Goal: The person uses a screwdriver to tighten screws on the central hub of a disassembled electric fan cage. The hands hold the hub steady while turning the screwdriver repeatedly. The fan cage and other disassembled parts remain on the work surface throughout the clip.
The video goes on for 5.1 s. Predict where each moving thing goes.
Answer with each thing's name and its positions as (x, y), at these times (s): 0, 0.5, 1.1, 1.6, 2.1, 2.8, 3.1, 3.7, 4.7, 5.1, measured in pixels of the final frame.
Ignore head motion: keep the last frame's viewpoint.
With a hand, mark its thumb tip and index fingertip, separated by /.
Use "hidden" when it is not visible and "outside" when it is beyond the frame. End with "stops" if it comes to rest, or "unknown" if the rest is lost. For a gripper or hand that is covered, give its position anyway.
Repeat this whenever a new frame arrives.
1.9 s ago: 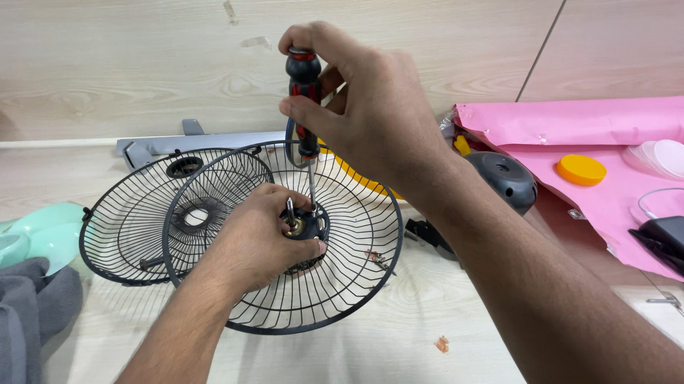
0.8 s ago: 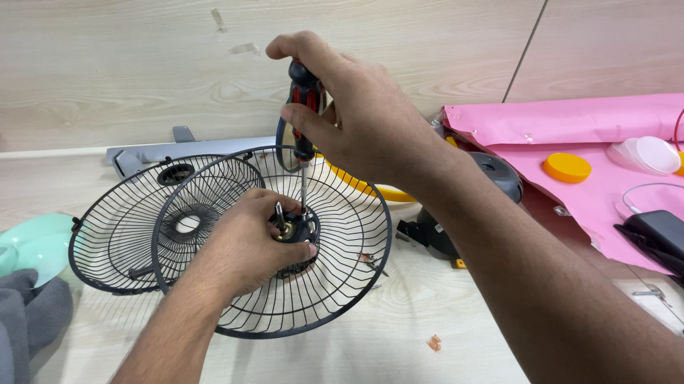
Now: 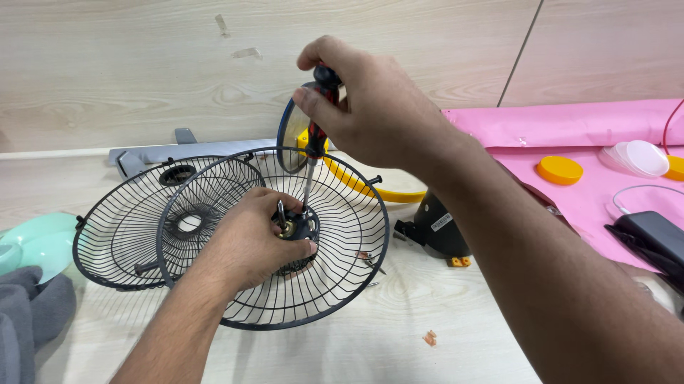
red and black screwdriver: (316, 139) (308, 136) (310, 141) (312, 136) (307, 144) (312, 142) (320, 145) (290, 147) (313, 140) (312, 135)
right hand: (303, 98)/(310, 68) (283, 112)/(309, 70) (300, 121)/(294, 73) (293, 117)/(292, 47) (295, 112)/(286, 71) (307, 109)/(288, 61) (306, 121)/(324, 87) (273, 112)/(262, 83) (322, 113)/(309, 70) (299, 116)/(322, 87)

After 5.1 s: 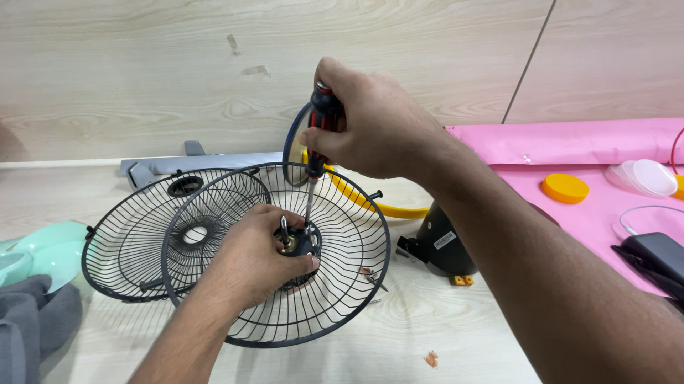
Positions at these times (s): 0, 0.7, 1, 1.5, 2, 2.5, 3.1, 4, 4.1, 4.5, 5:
red and black screwdriver: (316, 156) (316, 154) (319, 162) (309, 158) (308, 162) (323, 167) (321, 169) (300, 159) (301, 154) (305, 154) (314, 155)
right hand: (304, 137)/(327, 109) (310, 124)/(301, 70) (295, 137)/(318, 104) (310, 140)/(313, 118) (286, 129)/(326, 129) (332, 168)/(320, 138) (327, 151)/(334, 109) (290, 140)/(285, 89) (286, 135)/(290, 82) (291, 137)/(290, 84) (311, 134)/(305, 88)

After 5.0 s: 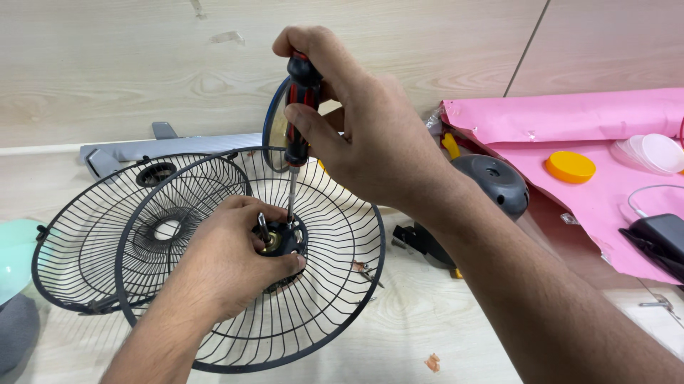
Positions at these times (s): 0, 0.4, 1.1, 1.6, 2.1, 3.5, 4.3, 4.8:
red and black screwdriver: (298, 139) (280, 146) (289, 136) (293, 139) (286, 140) (310, 139) (295, 138) (299, 141)
right hand: (294, 114)/(285, 55) (254, 128)/(261, 61) (294, 117)/(282, 40) (292, 110)/(260, 24) (295, 113)/(267, 42) (302, 118)/(299, 49) (289, 109)/(288, 57) (306, 126)/(280, 12)

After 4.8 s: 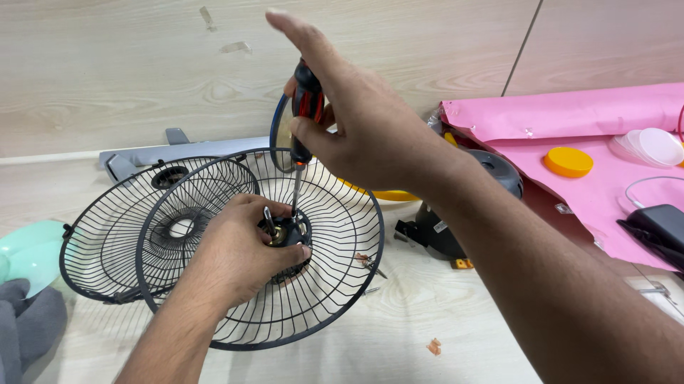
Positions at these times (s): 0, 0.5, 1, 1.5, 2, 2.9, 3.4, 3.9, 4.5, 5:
red and black screwdriver: (302, 141) (286, 143) (308, 139) (304, 140) (319, 142) (287, 148) (279, 144) (282, 144) (298, 140) (287, 136)
right hand: (308, 127)/(282, 23) (273, 117)/(265, 78) (305, 116)/(292, 53) (311, 121)/(300, 72) (289, 98)/(314, 107) (252, 87)/(252, 107) (244, 123)/(268, 139) (244, 112)/(260, 126) (258, 110)/(285, 150) (287, 108)/(268, 113)

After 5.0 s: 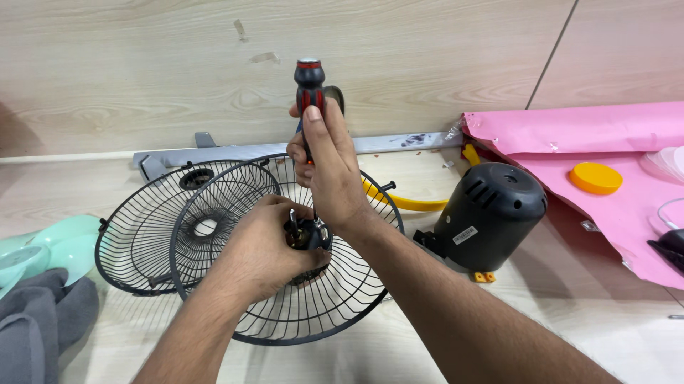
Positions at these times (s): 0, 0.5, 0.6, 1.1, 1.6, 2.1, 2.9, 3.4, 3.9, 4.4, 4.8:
red and black screwdriver: (312, 141) (316, 146) (318, 146) (324, 148) (311, 157) (313, 160) (325, 137) (321, 155) (323, 154) (341, 157) (329, 162)
left hand: (332, 259)/(305, 225) (332, 259)/(302, 226) (332, 259)/(304, 224) (329, 262)/(304, 223) (331, 260)/(307, 225) (320, 249)/(302, 224) (304, 257)/(313, 242) (304, 262)/(315, 247) (305, 250)/(315, 249) (314, 272)/(324, 254) (308, 268)/(316, 251)
right hand: (313, 115)/(295, 118) (312, 150)/(331, 84) (313, 144)/(337, 47) (333, 115)/(316, 59) (309, 131)/(296, 82) (330, 149)/(298, 81) (331, 133)/(318, 77) (328, 146)/(313, 95) (338, 143)/(316, 82) (344, 146)/(333, 97) (331, 163)/(325, 120)

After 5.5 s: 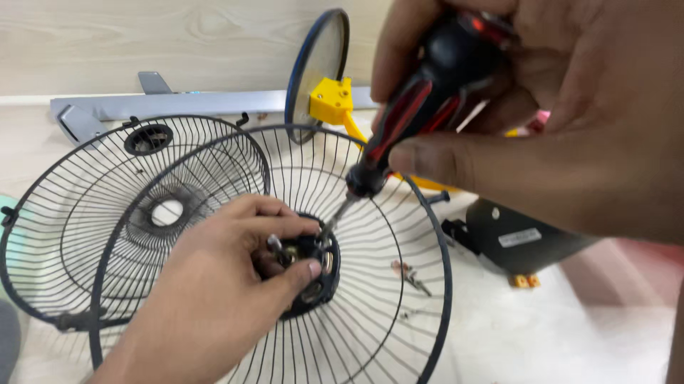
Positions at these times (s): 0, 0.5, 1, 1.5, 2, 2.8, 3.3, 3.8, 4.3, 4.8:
red and black screwdriver: (393, 139) (407, 159) (387, 154) (382, 153) (397, 149) (386, 141) (393, 139) (380, 144) (382, 151) (394, 134)
left hand: (315, 275)/(315, 245) (312, 266)/(309, 233) (334, 280)/(324, 247) (335, 272)/(323, 244) (330, 277)/(318, 247) (330, 277)/(327, 247) (325, 275)/(323, 244) (327, 259)/(315, 242) (329, 249)/(316, 241) (330, 250)/(314, 233)
right hand: (417, 159)/(399, 102) (425, 175)/(405, 126) (395, 122)/(393, 26) (366, 124)/(352, 6) (362, 129)/(419, 27) (374, 127)/(373, 4) (399, 129)/outside (390, 120)/outside (362, 132)/(368, 0) (383, 101)/(414, 12)

